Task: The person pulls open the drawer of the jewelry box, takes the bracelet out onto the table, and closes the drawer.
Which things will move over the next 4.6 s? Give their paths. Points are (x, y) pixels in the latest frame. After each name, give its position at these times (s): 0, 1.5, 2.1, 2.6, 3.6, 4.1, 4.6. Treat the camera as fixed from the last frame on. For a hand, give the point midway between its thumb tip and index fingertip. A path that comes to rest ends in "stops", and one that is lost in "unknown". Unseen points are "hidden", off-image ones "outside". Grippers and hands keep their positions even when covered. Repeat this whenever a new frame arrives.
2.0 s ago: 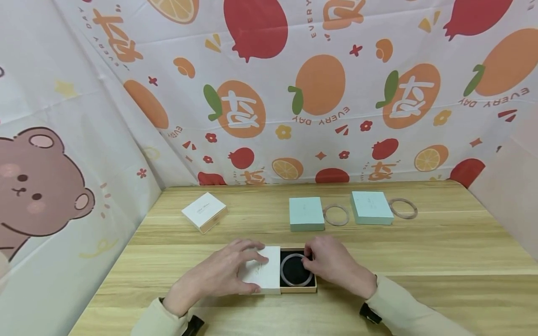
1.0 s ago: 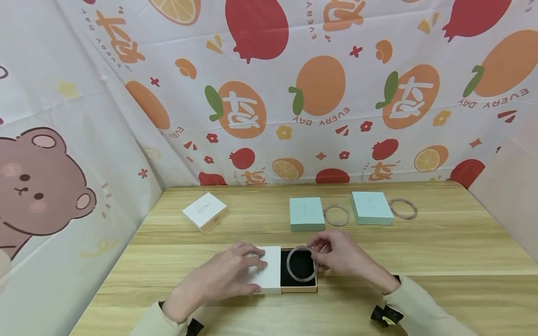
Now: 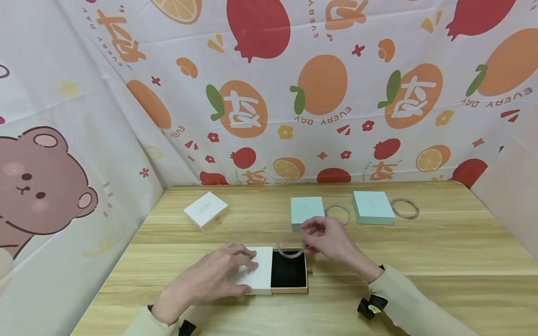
translucent gray bangle bracelet: (291, 245) (277, 221) (270, 223) (272, 219) (275, 217) stops
right hand: (288, 233) (263, 220) (261, 231) (264, 224) (262, 225) (262, 238) (287, 248)

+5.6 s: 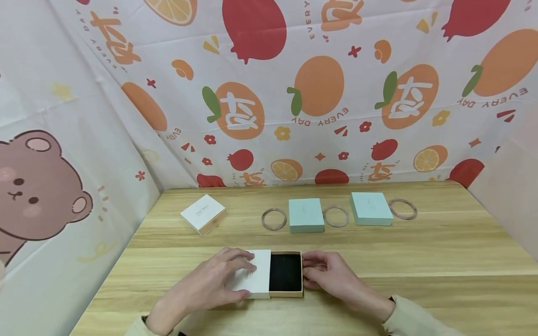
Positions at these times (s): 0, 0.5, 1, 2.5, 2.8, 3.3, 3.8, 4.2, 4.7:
right hand: (289, 266) (279, 265) (274, 266) (269, 266) (269, 267) (265, 268) (262, 269) stops

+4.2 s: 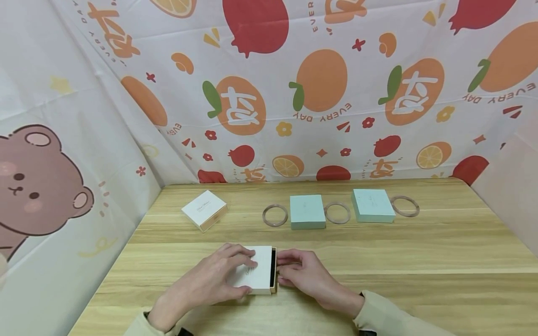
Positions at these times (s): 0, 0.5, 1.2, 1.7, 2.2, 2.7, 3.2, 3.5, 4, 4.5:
white drawer jewelry box: (256, 270) (255, 270) (255, 269) (255, 270) (254, 270) (254, 270) (254, 271) (250, 264) (249, 258) (246, 245)
left hand: (238, 280) (238, 280) (238, 280) (240, 281) (242, 282) (242, 283) (242, 282) (239, 276) (237, 267) (233, 254)
right hand: (262, 267) (260, 269) (259, 271) (260, 271) (267, 268) (271, 267) stops

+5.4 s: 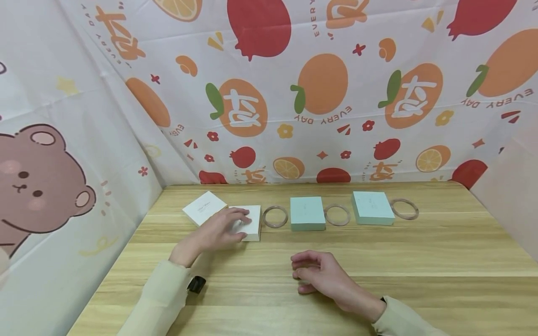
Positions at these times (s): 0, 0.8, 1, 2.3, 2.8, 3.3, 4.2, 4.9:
white drawer jewelry box: (204, 208) (204, 208) (204, 208) (210, 260) (233, 263) (244, 266) (276, 267) (267, 267)
left hand: (232, 230) (236, 221) (234, 215) (192, 259) (219, 266) (230, 273) (266, 274) (256, 275)

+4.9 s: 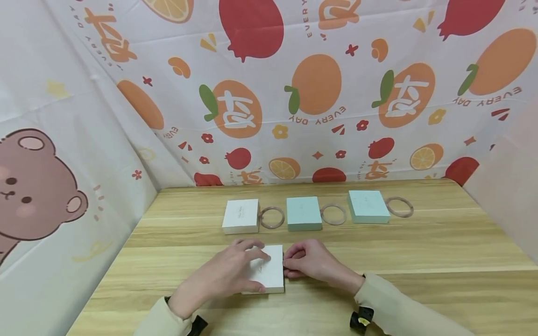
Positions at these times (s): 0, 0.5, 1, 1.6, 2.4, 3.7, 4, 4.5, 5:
white drawer jewelry box: (264, 269) (252, 269) (253, 269) (255, 269) (256, 269) (259, 269) stops
left hand: (253, 277) (241, 277) stops
right hand: (268, 265) (257, 266) (257, 269) (263, 269) (267, 269) (276, 270) (278, 270) (280, 270) (285, 270)

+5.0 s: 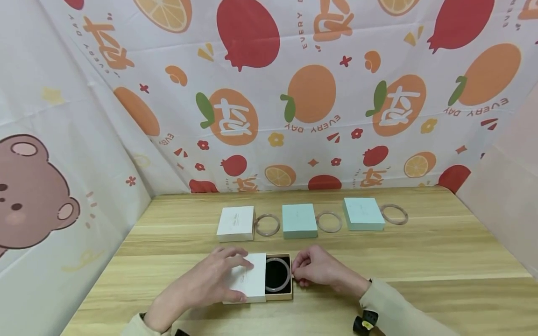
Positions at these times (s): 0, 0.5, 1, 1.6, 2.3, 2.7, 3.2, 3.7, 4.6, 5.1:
right hand: (280, 277) (283, 275) (278, 265) (280, 269) (278, 266) (277, 268) (277, 267) (277, 265) (273, 263) (271, 264)

